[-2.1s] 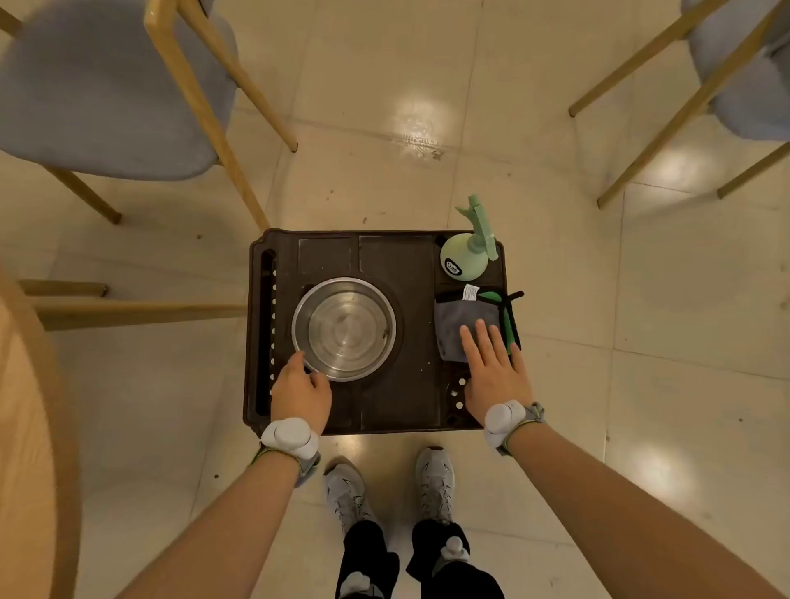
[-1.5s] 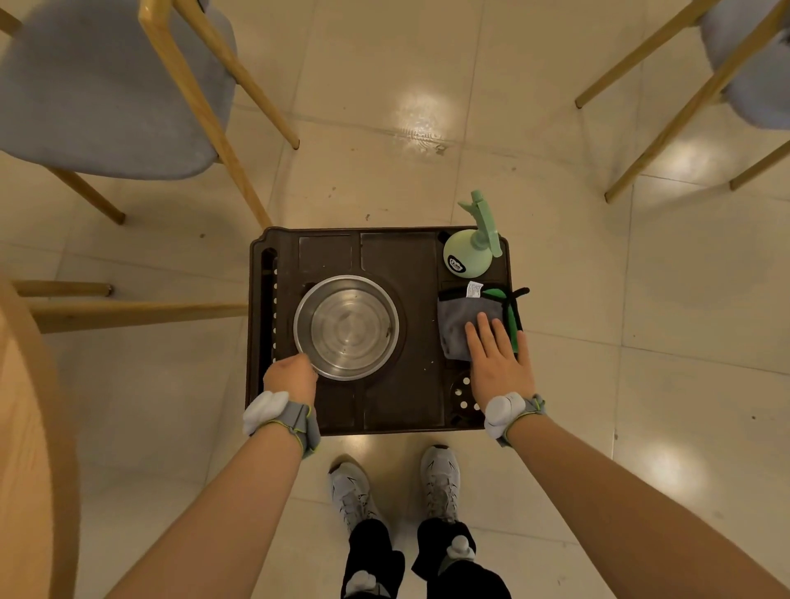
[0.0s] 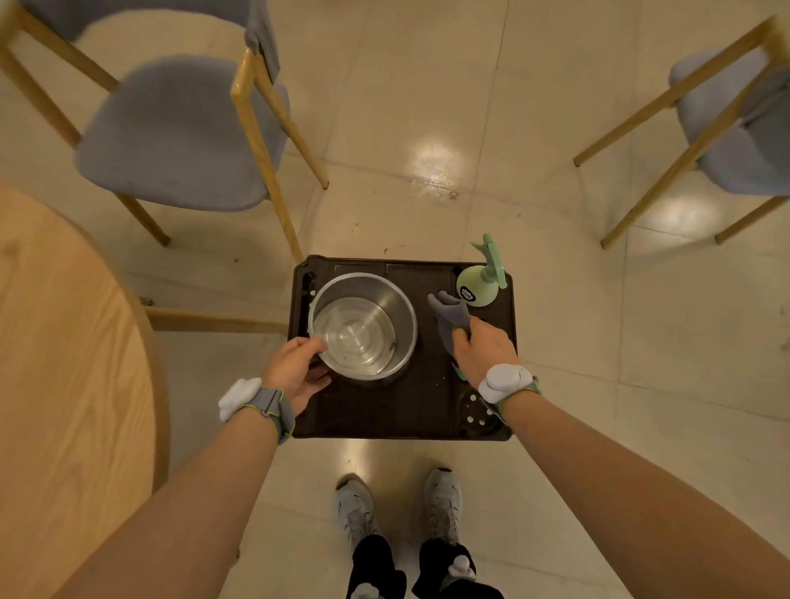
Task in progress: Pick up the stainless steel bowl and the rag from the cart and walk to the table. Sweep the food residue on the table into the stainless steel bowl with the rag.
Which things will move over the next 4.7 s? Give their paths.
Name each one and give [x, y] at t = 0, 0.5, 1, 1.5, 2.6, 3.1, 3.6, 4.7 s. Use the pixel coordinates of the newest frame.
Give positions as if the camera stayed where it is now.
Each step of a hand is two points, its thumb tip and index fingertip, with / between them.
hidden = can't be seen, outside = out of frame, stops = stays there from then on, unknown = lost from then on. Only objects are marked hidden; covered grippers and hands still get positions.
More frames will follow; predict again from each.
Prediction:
stainless steel bowl: [362, 326] [344, 259] [199, 76] hidden hidden hidden outside outside
gray and green rag: [452, 324] [458, 266] [443, 51] hidden hidden outside outside outside
left hand: [328, 347]/[322, 350] [292, 298]/[280, 305] [66, 155]/[53, 172] unknown
right hand: [459, 328]/[462, 336] [468, 259]/[464, 280] outside/[482, 47] unknown

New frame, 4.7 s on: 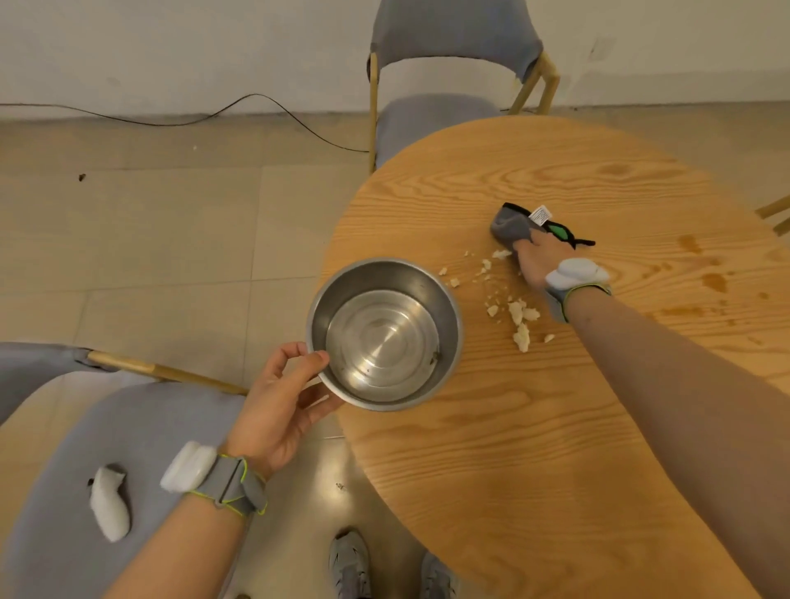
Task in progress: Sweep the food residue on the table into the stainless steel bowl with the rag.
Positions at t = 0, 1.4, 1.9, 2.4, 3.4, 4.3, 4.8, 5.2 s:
stainless steel bowl: [384, 333] [404, 364] [417, 372] [412, 367] [380, 375] [379, 349] [408, 366] [420, 375]
gray and green rag: [528, 230] [526, 330] [551, 439] [552, 429] [469, 235] [494, 393] [532, 443] [595, 347]
left hand: [328, 356]/[317, 354] [348, 386]/[339, 382] [361, 390]/[353, 387] [356, 387]/[348, 388] [320, 398]/[312, 396] [315, 379]/[315, 379] [346, 388]/[343, 395] [355, 399]/[352, 403]
right hand: [521, 239]/[519, 244] [523, 368]/[493, 347] [545, 494]/[507, 451] [569, 452]/[553, 414] [446, 248]/[454, 228] [495, 439]/[462, 419] [545, 483]/[511, 446] [633, 336]/[601, 315]

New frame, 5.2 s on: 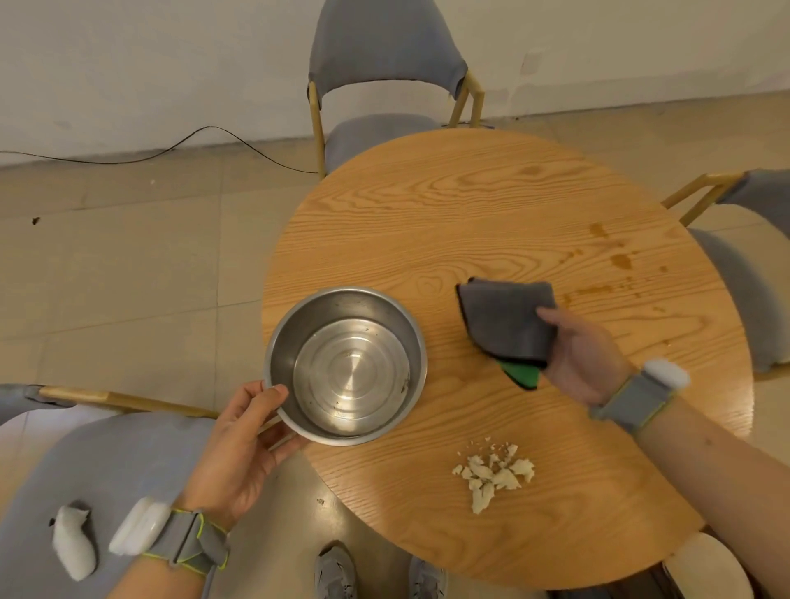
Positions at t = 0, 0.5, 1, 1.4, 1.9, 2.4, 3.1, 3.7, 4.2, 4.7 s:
stainless steel bowl: [347, 366] [351, 377] [364, 373] [368, 370] [364, 381] [379, 401] [405, 445] [371, 533] outside outside
gray and green rag: [507, 326] [489, 268] [560, 346] [672, 411] [628, 438] [576, 459] [571, 444] [527, 460] [622, 438] [546, 430]
left hand: [286, 393]/[286, 398] [294, 404]/[291, 410] [315, 399]/[305, 400] [308, 390]/[307, 390] [306, 399]/[305, 397] [321, 412]/[318, 408] [342, 453]/[335, 463] [302, 544]/[294, 538] outside outside
right hand: [535, 312]/[510, 297] [484, 296]/[463, 279] [560, 387]/[539, 364] [659, 442]/[640, 416] [602, 456]/[596, 425] [546, 482]/[541, 444] [564, 459]/[559, 431] [536, 475]/[525, 453] [648, 448]/[642, 411] [532, 446]/[533, 413]

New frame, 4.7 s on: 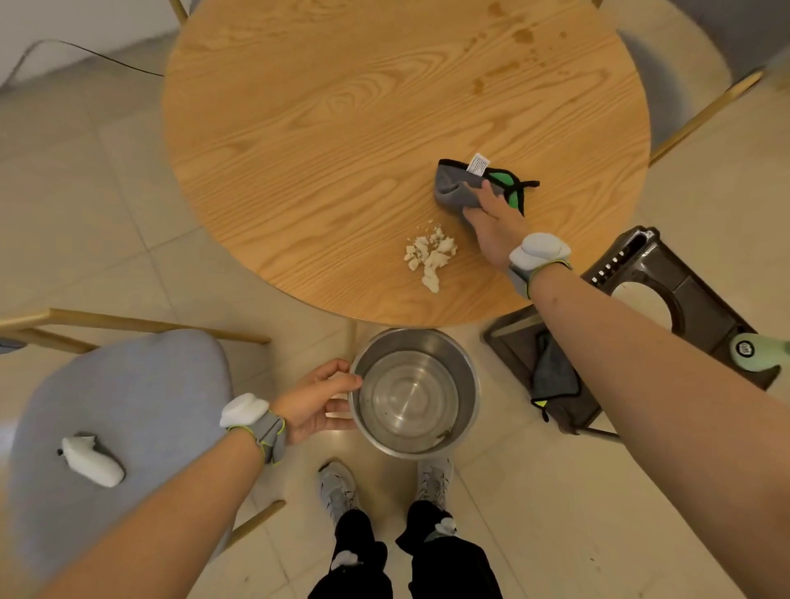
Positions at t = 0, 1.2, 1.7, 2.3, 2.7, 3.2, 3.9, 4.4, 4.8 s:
stainless steel bowl: [413, 393] [381, 370] [384, 363] [389, 358] [381, 359] [370, 372] [381, 359] [378, 360] [373, 345]
gray and green rag: [476, 189] [383, 318] [418, 299] [449, 207] [382, 277] [394, 336] [423, 227] [398, 280] [380, 354]
left hand: [365, 385]/[357, 380] [337, 358]/[332, 357] [339, 357]/[333, 355] [336, 354]/[332, 355] [333, 354]/[330, 353] [331, 353]/[325, 353] [331, 356]/[325, 359] [332, 357]/[327, 359] [331, 350]/[331, 352]
right hand: [466, 204]/[463, 183] [392, 354]/[368, 321] [442, 303]/[422, 280] [437, 234]/[436, 204] [380, 312]/[357, 281] [424, 335]/[406, 309] [406, 258]/[391, 231] [393, 327]/[370, 297] [381, 404]/[356, 373]

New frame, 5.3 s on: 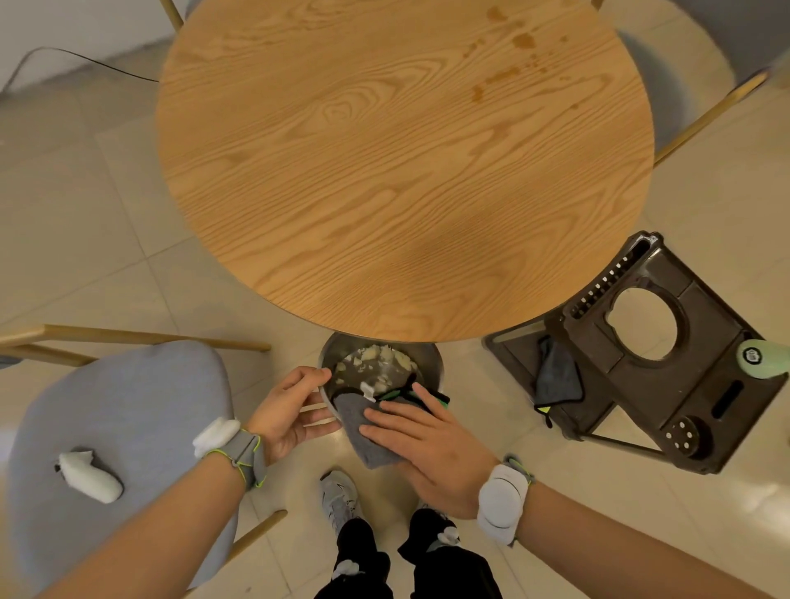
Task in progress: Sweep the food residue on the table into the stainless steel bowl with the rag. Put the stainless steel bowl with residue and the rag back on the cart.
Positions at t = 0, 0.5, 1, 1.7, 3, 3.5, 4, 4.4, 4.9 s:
stainless steel bowl: [381, 366] [384, 371] [398, 396] [491, 432] [703, 325] [680, 321] [660, 322] [644, 323] [664, 326]
gray and green rag: [380, 424] [379, 437] [399, 383] [563, 427] outside outside outside [777, 343] [776, 341]
left hand: [333, 373]/[330, 381] [336, 371]/[332, 379] [354, 376]/[347, 378] [462, 411]/[453, 404] [683, 308]/[677, 295] [664, 303]/[654, 291] [648, 304]/[635, 295] [631, 307]/[620, 303] [684, 294]/[665, 291]
right hand: [392, 447]/[366, 425] [394, 469]/[362, 441] [423, 386]/[395, 359] [592, 422]/[583, 395] outside outside outside outside/[789, 326] outside

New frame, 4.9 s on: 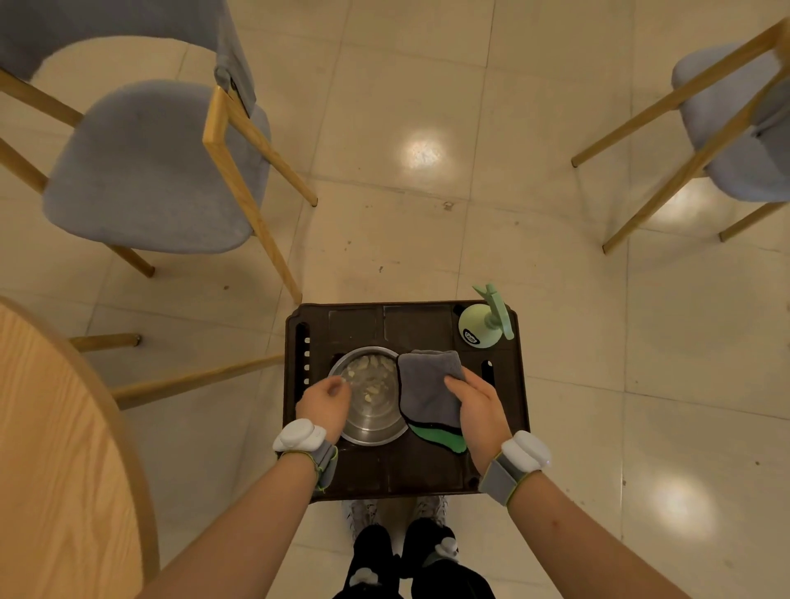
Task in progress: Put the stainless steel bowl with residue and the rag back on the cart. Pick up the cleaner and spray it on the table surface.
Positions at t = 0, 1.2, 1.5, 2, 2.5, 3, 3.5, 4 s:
gray and green rag: [432, 398] [395, 380] [393, 377] [392, 366] [403, 367] [404, 355] [318, 347] outside
light green spray bottle: [484, 321] [484, 321] [484, 321] [483, 320] [482, 319] [487, 332] [425, 359] [181, 519]
left hand: [350, 383]/[344, 377] [376, 370]/[390, 363] [377, 365]/[389, 357] [379, 356]/[388, 349] [388, 358]/[399, 351] [386, 343]/[400, 338] [289, 337]/[313, 323] outside
right hand: [447, 377]/[431, 362] [470, 360]/[454, 359] [489, 343]/[502, 343] [473, 328]/[507, 314] [472, 317]/[486, 300] [484, 308]/[490, 318] [414, 323]/[411, 278] outside

